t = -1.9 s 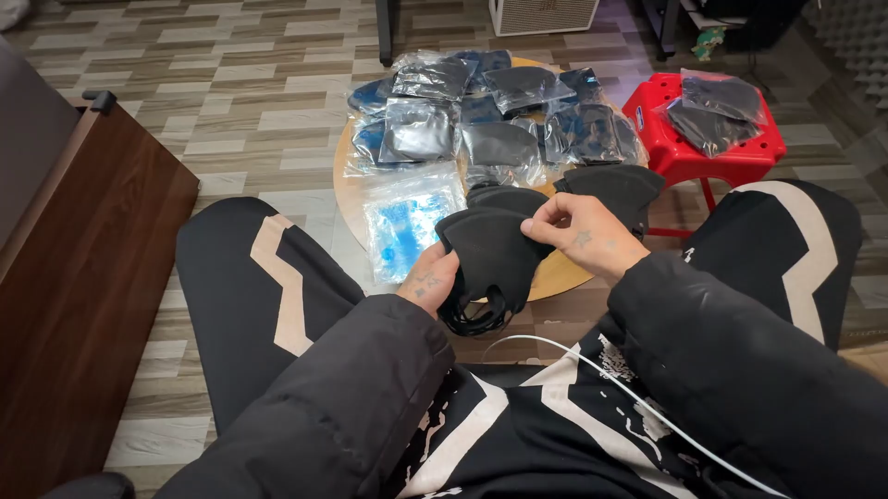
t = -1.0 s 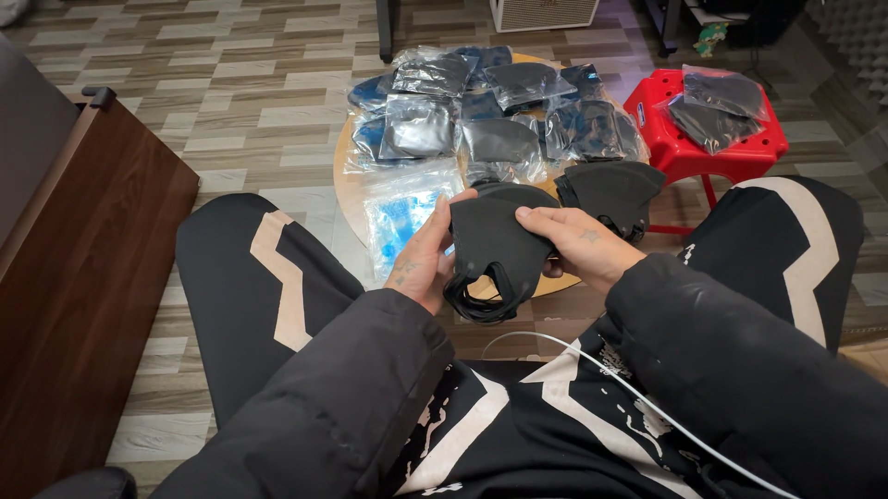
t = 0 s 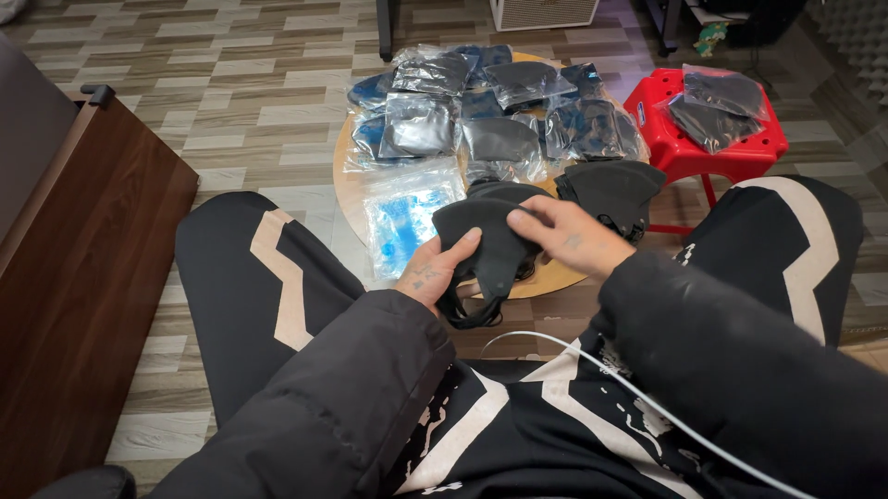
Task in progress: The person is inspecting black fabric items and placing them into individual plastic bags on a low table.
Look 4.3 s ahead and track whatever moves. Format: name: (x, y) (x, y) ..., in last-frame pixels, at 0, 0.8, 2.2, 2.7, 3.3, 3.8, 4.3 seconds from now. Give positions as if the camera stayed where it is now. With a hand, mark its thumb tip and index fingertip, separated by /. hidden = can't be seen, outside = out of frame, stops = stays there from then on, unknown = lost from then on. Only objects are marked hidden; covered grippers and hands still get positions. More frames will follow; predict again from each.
small bunch of black fabric masks: (484, 252) (470, 251) (495, 249) (498, 243) (509, 260) (526, 240) (554, 231)
left hand: (488, 227)/(479, 231) (466, 233)/(444, 236) (466, 197)/(478, 222) (442, 188)/(472, 190) (487, 236)/(486, 228) (479, 221)/(467, 221) (450, 252)/(421, 234)
right hand: (512, 214)/(513, 221) (614, 214)/(624, 201) (523, 220)/(529, 216) (524, 213)/(515, 237) (520, 222)/(521, 219) (524, 222)/(531, 222) (558, 214)/(565, 220)

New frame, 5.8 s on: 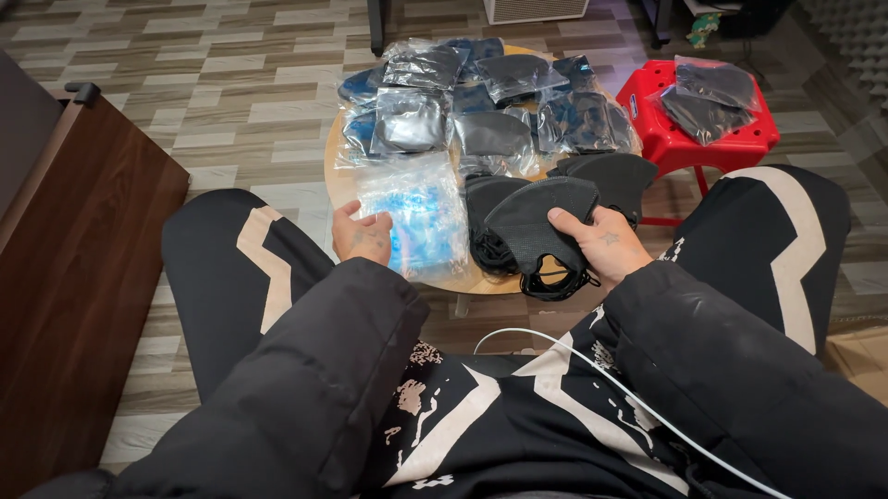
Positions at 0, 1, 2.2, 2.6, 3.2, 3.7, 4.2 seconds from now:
small bunch of black fabric masks: (538, 226) (535, 139) (498, 241) (515, 221) (496, 218) (465, 188) (498, 160)
clear plastic bag: (413, 222) (460, 225) (490, 247) (509, 222) (498, 215) (465, 181) (494, 150)
left hand: (385, 218)/(358, 208) (458, 197)/(438, 189) (502, 206)/(497, 182) (461, 194)/(440, 167) (488, 199)/(477, 202) (442, 170)/(431, 174) (473, 159)/(468, 162)
right hand: (544, 209)/(556, 209) (541, 128)/(528, 105) (520, 227)/(510, 222) (547, 205)/(535, 196) (498, 202)/(497, 198) (562, 147)/(552, 151) (525, 199)/(519, 211)

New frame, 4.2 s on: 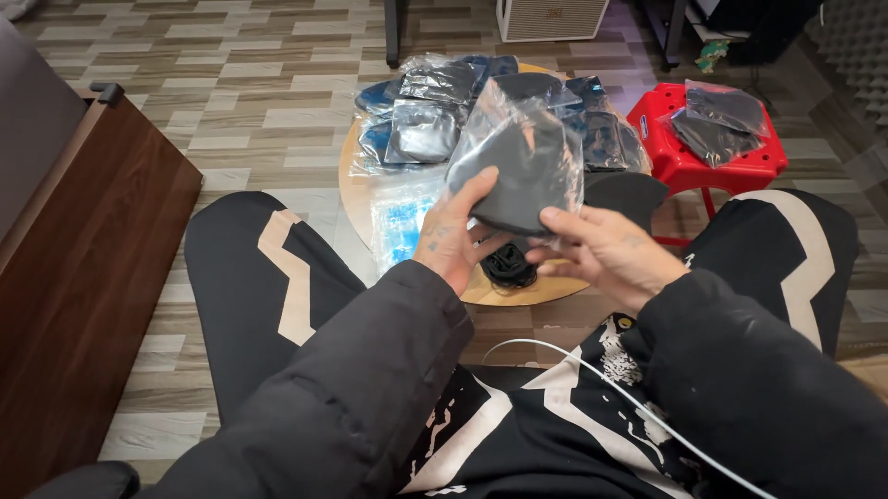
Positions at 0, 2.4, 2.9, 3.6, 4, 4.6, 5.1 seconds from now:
thick stack of black fabric masks: (619, 197) (619, 197) (619, 197) (619, 197) (619, 197) (619, 197) (600, 208)
left hand: (498, 172)/(488, 175) (452, 239)/(454, 238) (451, 241)/(454, 241) (455, 246)/(456, 248) (457, 256)/(456, 256) (447, 271)/(433, 253) (449, 268)/(439, 254)

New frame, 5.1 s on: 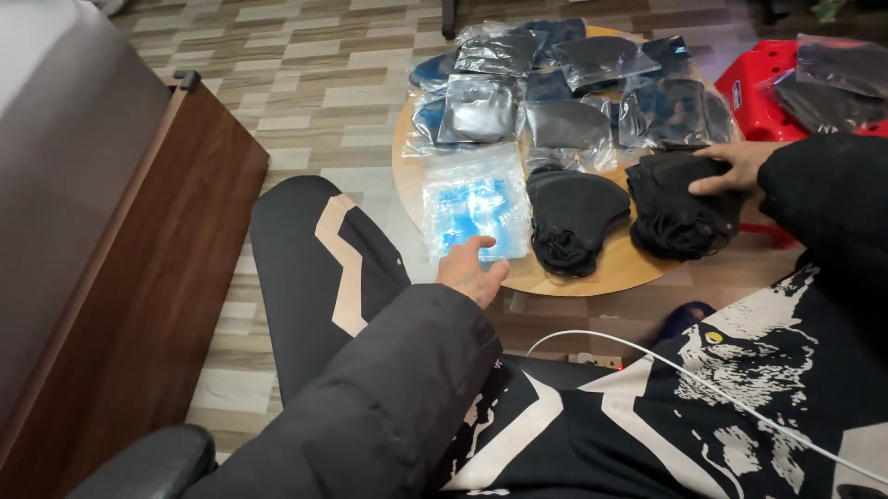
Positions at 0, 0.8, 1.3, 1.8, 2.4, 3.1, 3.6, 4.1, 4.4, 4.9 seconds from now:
thick stack of black fabric masks: (683, 202) (681, 205) (678, 205) (678, 206) (713, 201) (699, 209) (581, 229) (583, 221) stops
left hand: (502, 261)/(492, 244) (506, 262)/(494, 246) (504, 261)/(493, 245) (506, 261)/(495, 244) (523, 266)/(507, 251) (529, 253)/(523, 247) (574, 193)/(581, 200) (596, 210)/(562, 209) (581, 232)/(553, 232) (579, 234)/(554, 241)
right hand: (692, 188)/(695, 154) (681, 190)/(697, 168) (677, 193)/(692, 185) (674, 191)/(688, 185) (692, 208)/(728, 174) (682, 202)/(694, 156) (585, 195)/(577, 180) (593, 201)/(595, 179) (593, 207)/(597, 180) (600, 206)/(608, 184)

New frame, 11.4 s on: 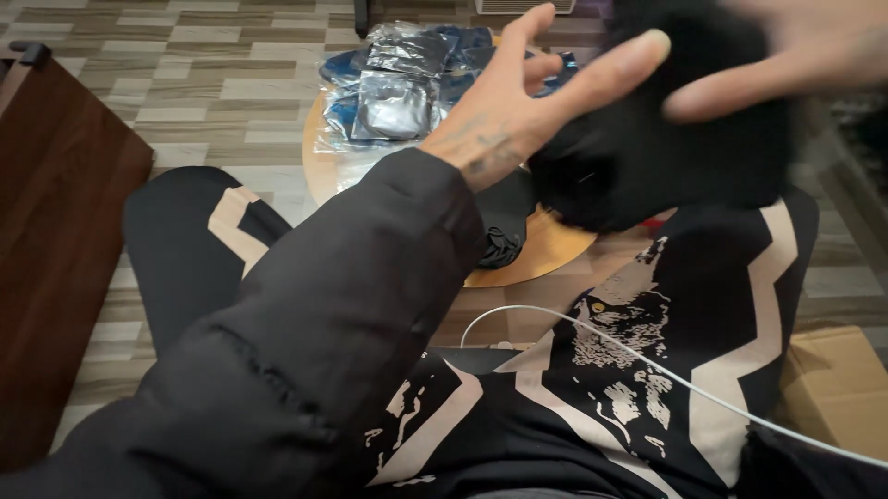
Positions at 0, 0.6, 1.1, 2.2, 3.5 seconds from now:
thick stack of black fabric masks: (663, 132) (520, 176) (536, 156) (619, 172) (582, 181)
left hand: (626, 64)/(544, 4) (461, 111)/(504, 130) (481, 84)/(541, 99) (556, 207)/(527, 210) (444, 227)/(440, 225)
right hand: (681, 111)/(632, 39) (564, 51)/(499, 76) (616, 23)/(547, 30) (639, 131)/(646, 146) (536, 183)/(554, 162)

